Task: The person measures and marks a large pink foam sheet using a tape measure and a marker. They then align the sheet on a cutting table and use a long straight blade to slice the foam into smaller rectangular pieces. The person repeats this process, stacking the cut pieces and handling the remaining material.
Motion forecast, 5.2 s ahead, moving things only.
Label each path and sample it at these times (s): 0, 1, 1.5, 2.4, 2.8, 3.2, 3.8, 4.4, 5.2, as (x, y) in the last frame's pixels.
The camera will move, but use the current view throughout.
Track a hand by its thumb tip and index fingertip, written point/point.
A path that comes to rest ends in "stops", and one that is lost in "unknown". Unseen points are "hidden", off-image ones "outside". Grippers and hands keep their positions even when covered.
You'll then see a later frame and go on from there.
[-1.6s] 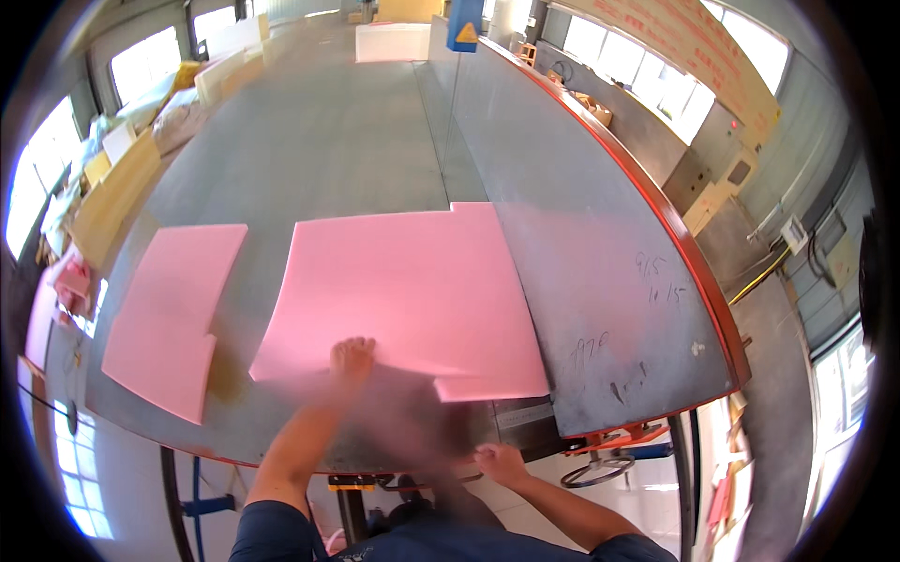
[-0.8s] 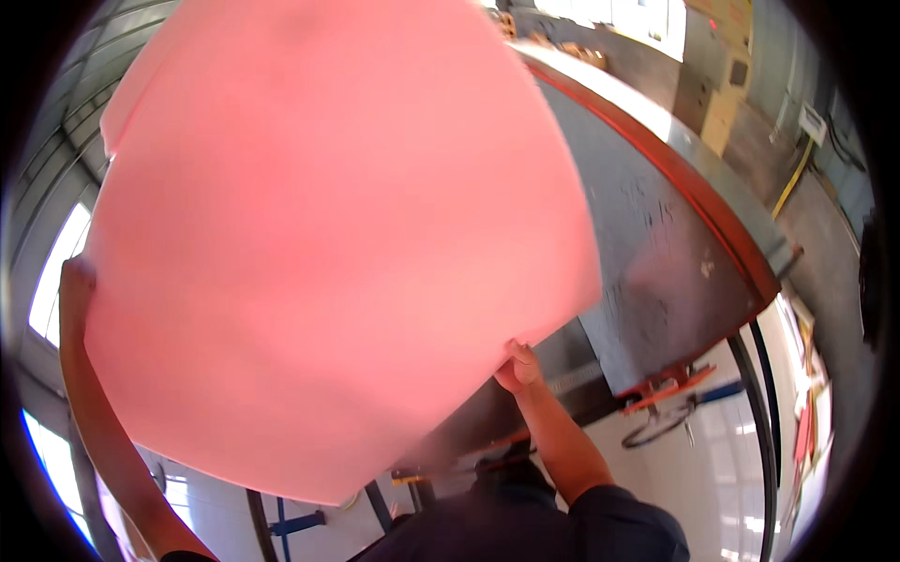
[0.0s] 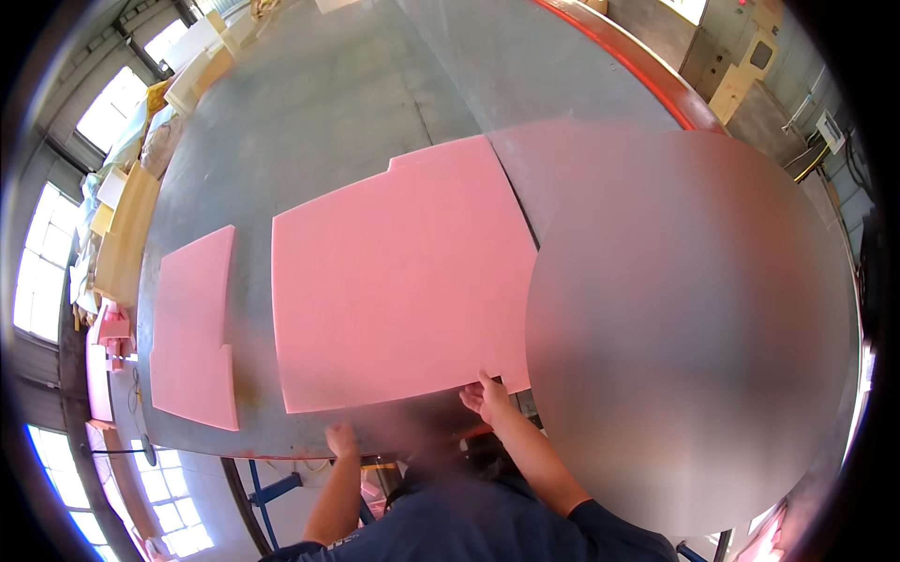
large pink notched foam sheet: (401, 281) (418, 287) (427, 288) (409, 272) (400, 291) (404, 274) (417, 265) stops
left hand: (346, 416)/(342, 422) (340, 395)/(345, 387) (347, 389)/(352, 386) (442, 394)/(421, 361) stops
right hand: (478, 372)/(475, 380) (554, 361)/(547, 372) (557, 363)/(548, 374) (545, 369)/(553, 342) (548, 362)/(554, 337) (547, 363)/(555, 337) (540, 371)/(550, 344) stops

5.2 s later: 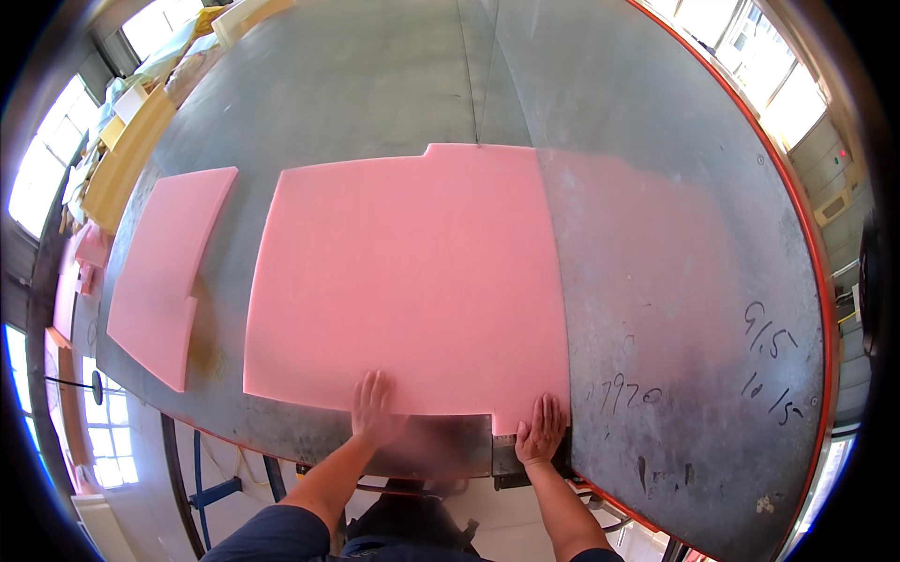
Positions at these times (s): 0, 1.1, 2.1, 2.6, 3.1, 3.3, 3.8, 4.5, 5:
large pink notched foam sheet: (415, 281) (412, 283) (409, 284) (410, 283) (409, 285) (407, 283) (407, 282) (400, 285) (387, 287)
left hand: (404, 414)/(393, 380) (404, 412)/(394, 380) (405, 413)/(393, 379) (405, 412)/(394, 379) (405, 412)/(393, 379) (405, 411)/(393, 378) (406, 415)/(393, 383) (414, 425)/(402, 395) (416, 431)/(407, 399)

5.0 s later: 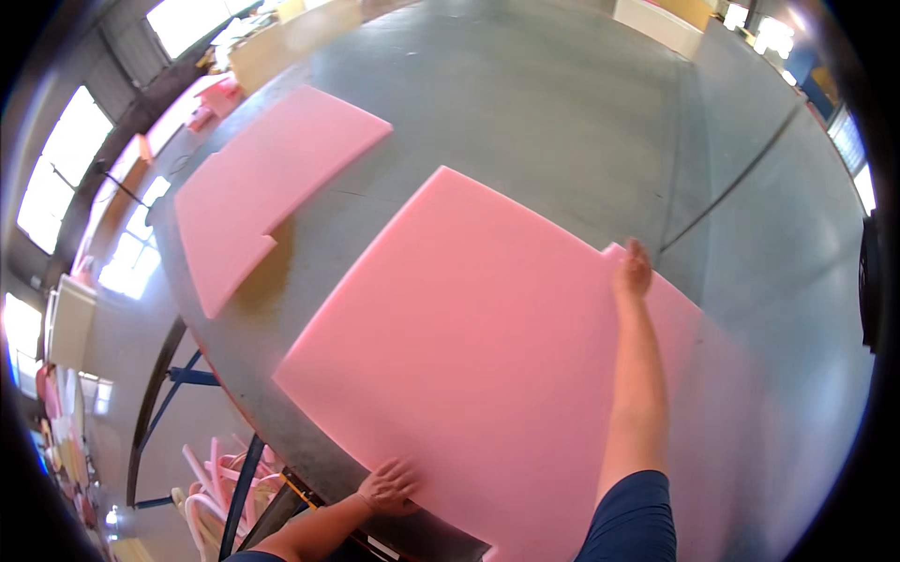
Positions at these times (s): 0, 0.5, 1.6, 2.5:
large pink notched foam sheet: (478, 358) (475, 357) (486, 368) (450, 392)
small pink foam offcut: (630, 261) (623, 245) (199, 457) (211, 463)
left hand: (415, 507)/(427, 479) (415, 508)/(429, 480) (213, 467)/(204, 468) (250, 419)/(242, 414)
right hand: (623, 259)/(629, 240) (623, 251)/(640, 245) (574, 525)/(593, 524) (594, 509)/(573, 494)

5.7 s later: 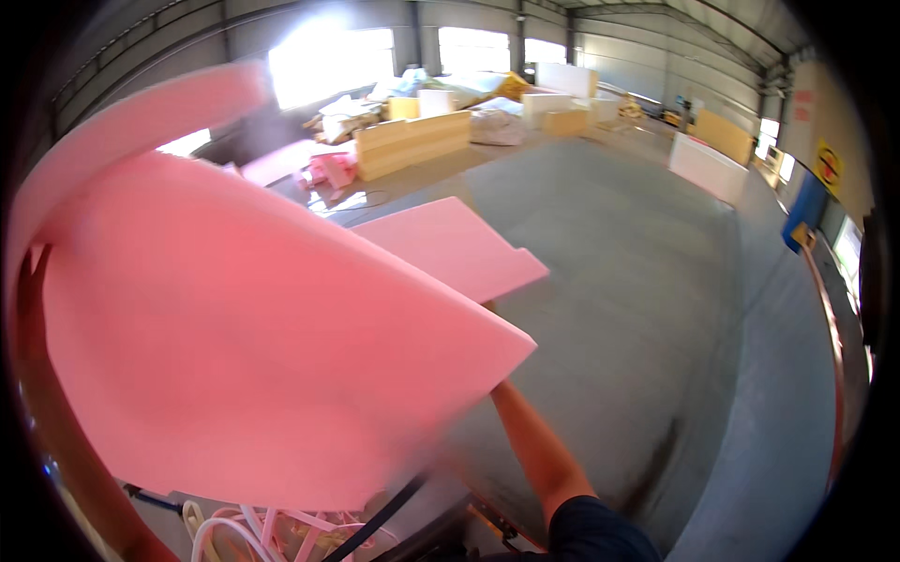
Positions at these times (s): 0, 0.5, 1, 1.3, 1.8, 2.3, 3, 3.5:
large pink notched foam sheet: (246, 323) (574, 346) (748, 384) (675, 351) (683, 380) (711, 406) (640, 441) (631, 443)
right hand: (465, 344)/(484, 326) (557, 498)/(566, 477) (573, 532)/(583, 506) (576, 480)/(596, 454) (631, 451)/(636, 427) (566, 516)/(570, 500) (586, 501)/(578, 504) outside

